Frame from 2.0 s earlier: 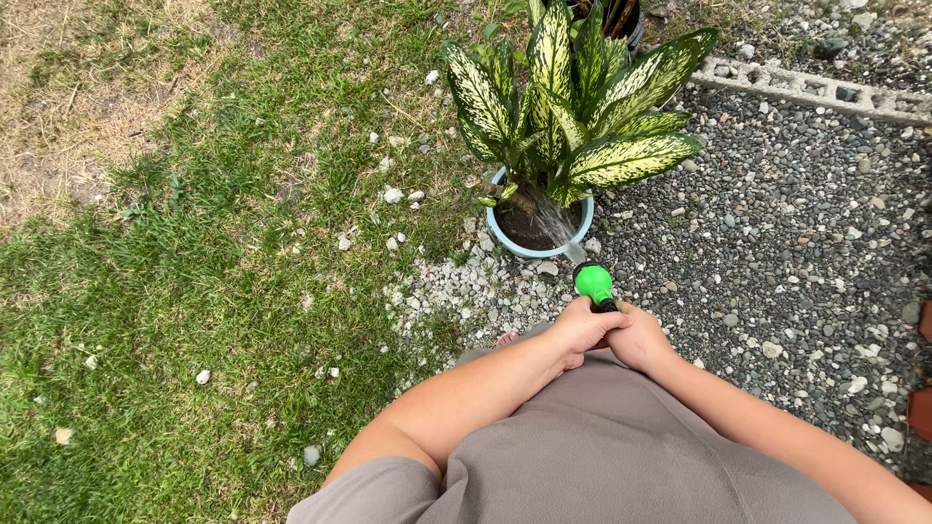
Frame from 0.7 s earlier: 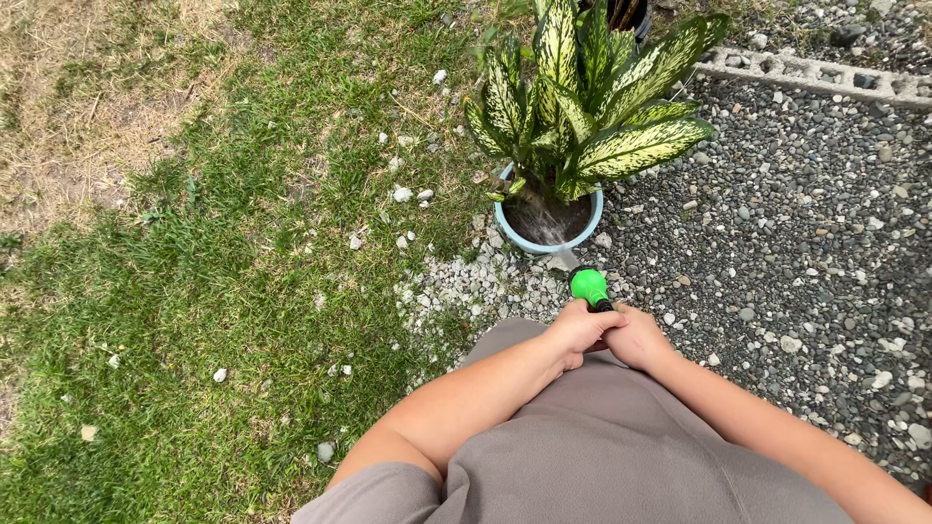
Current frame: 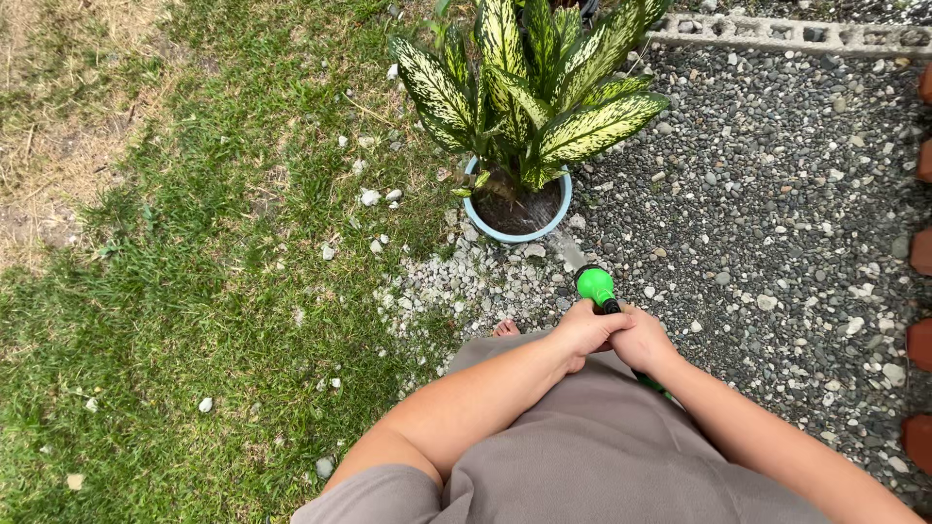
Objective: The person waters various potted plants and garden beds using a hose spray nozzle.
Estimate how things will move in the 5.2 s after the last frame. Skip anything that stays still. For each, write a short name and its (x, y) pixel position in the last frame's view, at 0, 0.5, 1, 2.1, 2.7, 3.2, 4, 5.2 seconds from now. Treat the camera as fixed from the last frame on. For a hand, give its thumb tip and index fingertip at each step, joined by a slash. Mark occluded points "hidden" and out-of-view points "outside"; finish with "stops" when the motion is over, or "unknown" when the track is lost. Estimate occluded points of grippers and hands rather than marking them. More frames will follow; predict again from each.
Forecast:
green hose spray nozzle: (597, 288) (545, 312) (541, 294) (546, 302) (543, 298) (549, 303) (549, 301) (562, 359)
left hand: (631, 320)/(619, 313) (492, 314)/(479, 307) (439, 210)/(423, 204) (408, 224)/(407, 225) (449, 207)/(450, 208) (451, 200)/(453, 195) (445, 210)/(445, 201) (395, 285)/(379, 256)
right hand: (607, 328)/(606, 321) (540, 340)/(548, 343) (527, 322)/(544, 341) (529, 328)/(545, 339) (527, 329)/(540, 338) (533, 331)/(546, 342) (532, 329)/(543, 340) (542, 386)/(547, 391)

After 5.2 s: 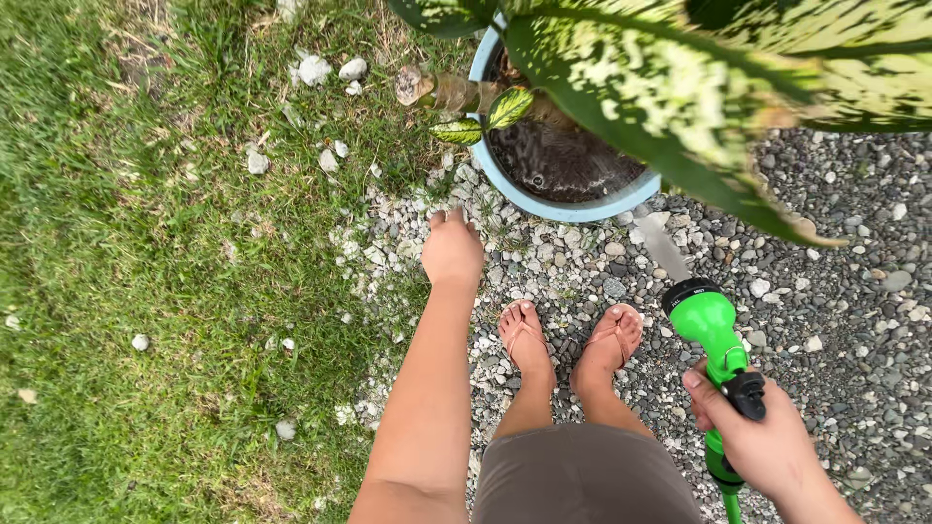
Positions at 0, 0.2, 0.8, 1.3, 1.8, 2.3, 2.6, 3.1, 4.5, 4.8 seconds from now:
green hose spray nozzle: (719, 342) (723, 358) (644, 422) (624, 410) (746, 378) outside outside outside outside outside
left hand: (465, 233)/(442, 194) (484, 231)/(473, 201) (561, 206)/(564, 203) (539, 205)/(546, 203) (523, 194)/(518, 202) (663, 262)/(658, 241) (833, 269)/(826, 264) outside outside outside
right hand: (690, 380)/(691, 382) (689, 393)/(699, 396) (619, 459)/(632, 451) (613, 451)/(626, 439) (727, 409)/(725, 398) outside outside outside outside outside

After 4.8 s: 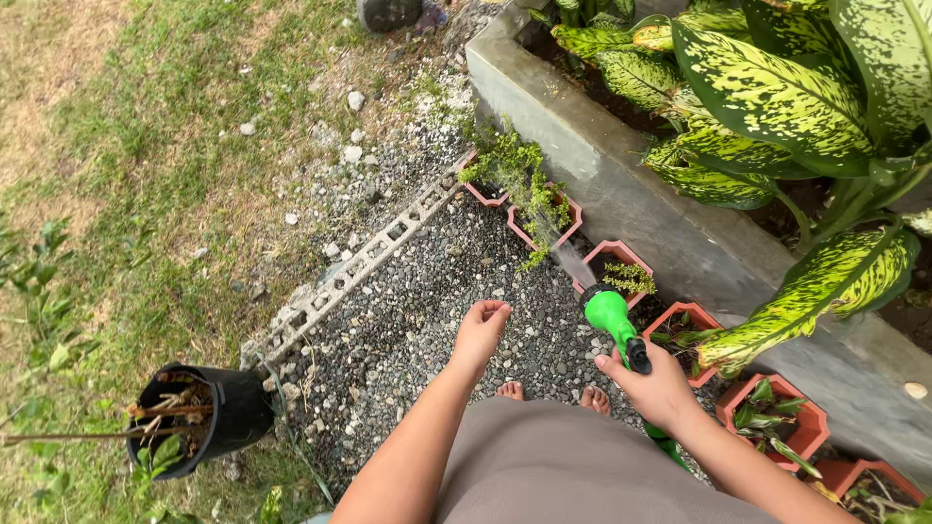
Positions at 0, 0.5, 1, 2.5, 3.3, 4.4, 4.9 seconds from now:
left hand: (507, 310)/(505, 308) (505, 307)/(508, 306) (524, 306)/(518, 301) (489, 309)/(495, 305) (483, 309)/(488, 307) (483, 313)/(484, 309) (484, 317)/(483, 311)

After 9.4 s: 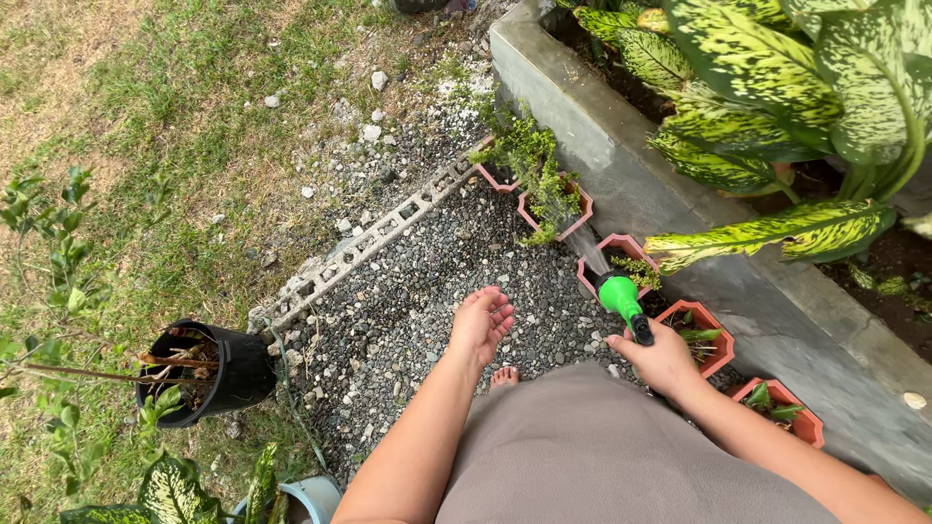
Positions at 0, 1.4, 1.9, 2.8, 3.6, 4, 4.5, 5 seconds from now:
green hose spray nozzle: (625, 303) (642, 323) stops
right hand: (611, 342)/(631, 346) (625, 357)/(642, 366) stops

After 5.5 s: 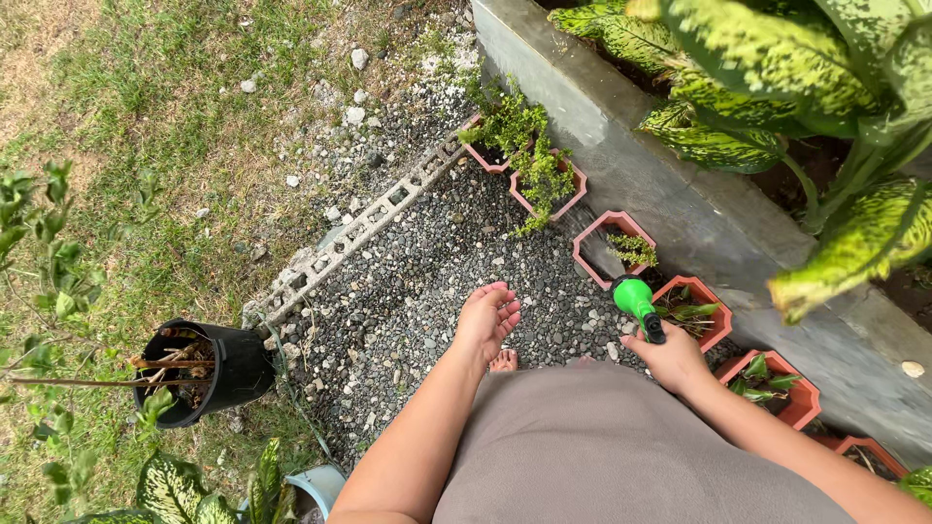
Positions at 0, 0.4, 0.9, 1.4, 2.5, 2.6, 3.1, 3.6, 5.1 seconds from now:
green hose spray nozzle: (639, 303) (641, 305) (641, 304) (643, 304) (645, 304) (645, 304) (644, 305) (644, 305) (670, 372)
left hand: (502, 290)/(503, 285) (502, 291)/(502, 285) (502, 292)/(503, 286) (502, 293)/(502, 286) (502, 293)/(503, 287) (502, 293)/(503, 287) (502, 293)/(503, 287) (502, 294)/(503, 287) (523, 293)/(525, 288)
right hand: (625, 340)/(642, 348) (626, 341)/(644, 347) (626, 341)/(644, 347) (628, 341)/(644, 345) (629, 340)/(642, 341) (628, 340)/(642, 341) (628, 341)/(645, 346) (629, 341)/(644, 347) (644, 403)/(659, 413)

